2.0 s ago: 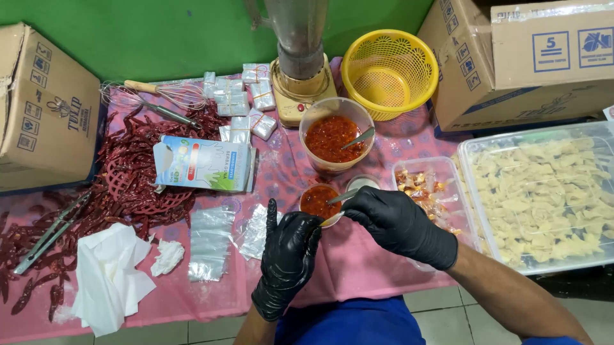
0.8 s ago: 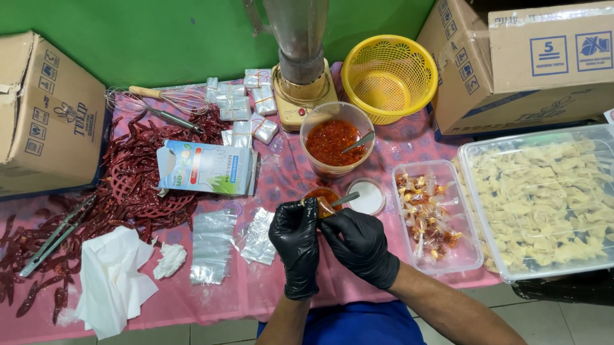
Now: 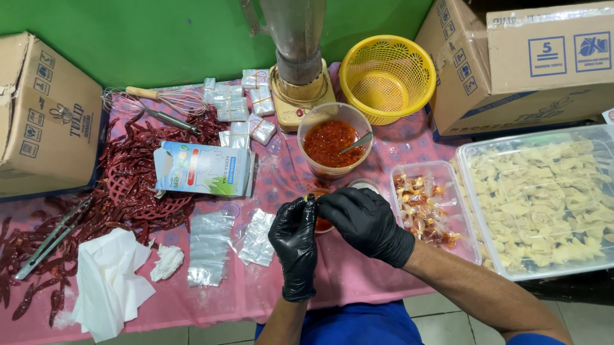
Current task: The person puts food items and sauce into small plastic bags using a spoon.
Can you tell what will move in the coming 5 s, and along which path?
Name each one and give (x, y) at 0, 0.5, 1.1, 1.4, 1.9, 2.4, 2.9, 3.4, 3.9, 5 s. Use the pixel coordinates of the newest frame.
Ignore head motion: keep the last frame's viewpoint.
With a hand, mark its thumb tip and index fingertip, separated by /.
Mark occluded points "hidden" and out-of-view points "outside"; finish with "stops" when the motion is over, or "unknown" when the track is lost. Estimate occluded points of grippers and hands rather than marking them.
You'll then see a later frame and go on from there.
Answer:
small clear plastic bag: (312, 199) (321, 214) (320, 229) (321, 235) (319, 233) (322, 241) (316, 236) (320, 239) (326, 237) (382, 221)
left hand: (313, 200)/(307, 199) (323, 220)/(321, 217) (320, 228)/(315, 226) (318, 231)/(316, 231) (315, 235)/(317, 236) (320, 237)/(317, 237) (308, 234)/(311, 232) (314, 238)/(304, 234) (316, 233)/(320, 225) (310, 241)/(306, 221)
right hand: (323, 207)/(320, 203) (328, 212)/(329, 215) (325, 223)/(319, 213) (322, 226)/(322, 225) (323, 228)/(325, 229) (325, 232)/(327, 230) (321, 245)/(320, 244) (330, 235)/(321, 227) (333, 224)/(328, 226) (402, 214)/(397, 213)

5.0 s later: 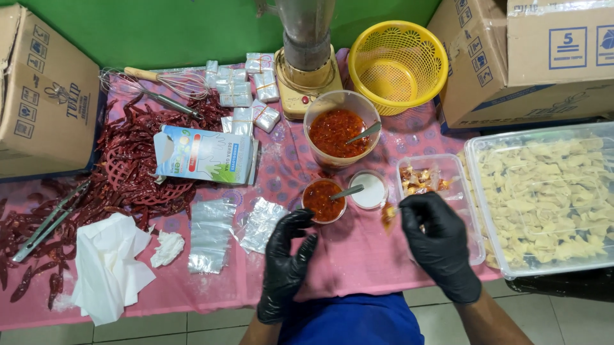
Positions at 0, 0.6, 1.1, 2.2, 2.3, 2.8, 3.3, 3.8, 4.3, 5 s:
small clear plastic bag: hidden (265, 221) (310, 198) (331, 234) (333, 228) (333, 222) (339, 222) (358, 203) (332, 222) (328, 218)
left hand: (315, 233)/(310, 213) (254, 212)/(249, 210) (306, 208)/(299, 201) (329, 217)/(324, 212) (324, 217)/(321, 207) (327, 213)/(320, 191) (336, 228)/(337, 220) (318, 237)/(321, 220) (355, 244)/(332, 228) (336, 230)/(318, 217)
right hand: (409, 209)/(404, 208) (394, 223)/(393, 205) (323, 215)/(330, 185) (340, 225)/(341, 220) (349, 218)/(346, 212) (346, 216)/(344, 212) (351, 209)/(345, 206) (374, 194)/(369, 188) (344, 212)/(350, 216) (344, 223)/(338, 217)

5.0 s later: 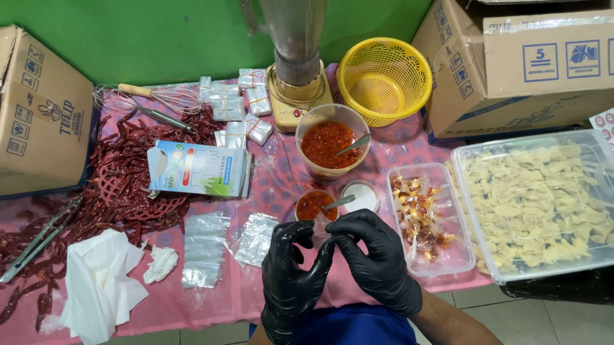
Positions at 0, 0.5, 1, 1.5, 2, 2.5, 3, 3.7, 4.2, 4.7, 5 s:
left hand: (329, 241)/(311, 228) (309, 239)/(309, 240) (311, 243)/(308, 237) (324, 254)/(309, 233) (319, 240)/(320, 240) (331, 249)/(318, 231) (320, 243)/(315, 235) (318, 241)/(320, 227) (316, 234)/(307, 242) (308, 232)/(306, 237) (317, 236)/(315, 234)
right hand: (337, 234)/(330, 228) (335, 225)/(333, 220) (332, 224)/(324, 228) (320, 248)/(319, 228) (335, 233)/(332, 225) (334, 226)/(329, 231) (328, 241)/(334, 244) (338, 236)/(337, 227) (324, 240)/(320, 225) (333, 240)/(332, 238) (332, 242)/(334, 239)

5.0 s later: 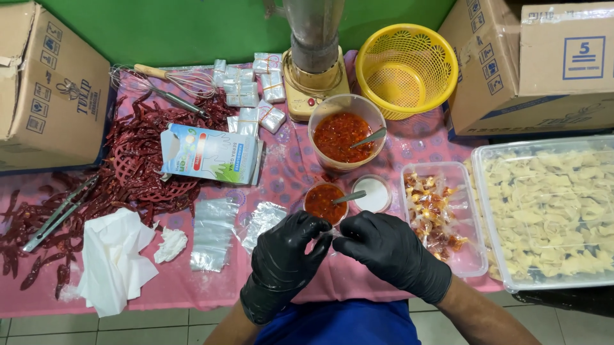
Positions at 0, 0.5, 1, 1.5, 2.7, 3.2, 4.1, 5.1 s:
metal spoon: (349, 197) (349, 197) (349, 197) (349, 197) (349, 197) (340, 203) (354, 211) (360, 206)
small clear plastic bag: (331, 233) (320, 226) (321, 229) (323, 231) (311, 222) (304, 220) (294, 219) (292, 218)
left hand: (324, 230)/(323, 229) (318, 232)/(319, 204) (326, 228)/(322, 202) (321, 231)/(316, 224) (329, 218)/(315, 215) (321, 211)/(309, 214) (315, 209)/(301, 203) (311, 208)/(297, 202)
right hand: (339, 237)/(341, 235) (343, 233)/(329, 235) (345, 233)/(331, 233) (339, 236)/(323, 235) (327, 236)/(327, 212) (340, 199)/(335, 194) (382, 205)/(371, 205) (392, 194)/(382, 195)

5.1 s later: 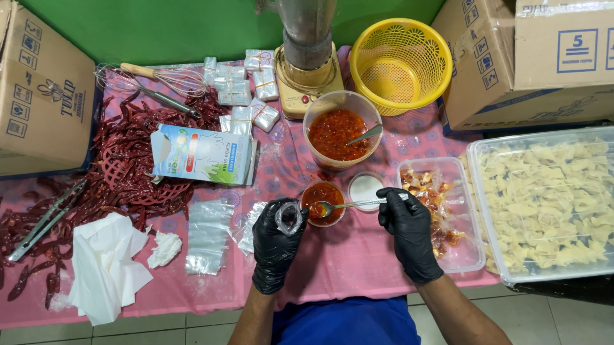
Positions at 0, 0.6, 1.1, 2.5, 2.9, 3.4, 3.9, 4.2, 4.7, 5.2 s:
metal spoon: (357, 204) (375, 196) (338, 227) (348, 201) (356, 199) (362, 196) (331, 228) (360, 206) (347, 202) (340, 201)
small clear plastic bag: (289, 218) (300, 211) (303, 211) (285, 209) (288, 208) (299, 210) (299, 207) (292, 201) (300, 206) (306, 211)
left hand: (308, 207)/(294, 202) (312, 199)/(303, 200) (316, 203)/(303, 202) (306, 200)/(291, 199) (309, 199)/(293, 197) (312, 199)/(303, 196) (312, 200)/(303, 197) (306, 196)/(296, 192) (320, 196)/(306, 193) (332, 202)/(313, 191)
right hand: (389, 192)/(379, 192) (416, 181)/(407, 181) (363, 241)/(353, 234) (375, 192)/(366, 192) (390, 188)/(380, 189) (403, 182)/(393, 182) (359, 250)/(347, 240) (409, 212)/(393, 208) (366, 197)/(362, 192) (349, 198)/(338, 189)

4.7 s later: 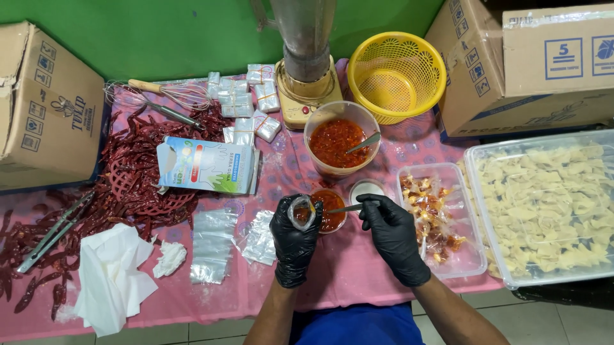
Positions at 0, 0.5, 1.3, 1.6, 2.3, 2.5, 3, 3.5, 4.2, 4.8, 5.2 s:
small clear plastic bag: (302, 213) (308, 218) (319, 221) (317, 216) (325, 223) (319, 225) (319, 221) (320, 221) (329, 211) stops
left hand: (321, 203)/(307, 200) (333, 208)/(315, 198) (328, 229)/(315, 197) (318, 221)/(309, 205) (320, 224)/(322, 222) (321, 222)/(320, 221) (321, 222)/(322, 221) (324, 218)/(322, 225) (321, 220)/(320, 225) (320, 218)/(319, 220) (318, 219)/(316, 218)
right hand: (366, 203)/(362, 198) (349, 204)/(338, 195) (322, 212)/(321, 212) (321, 207)/(318, 208) (323, 206)/(320, 211) (326, 224)/(327, 225) (324, 220)/(325, 218) (337, 211)/(325, 210) (357, 190)/(339, 186) (324, 232)/(317, 200) (346, 209)/(341, 175)

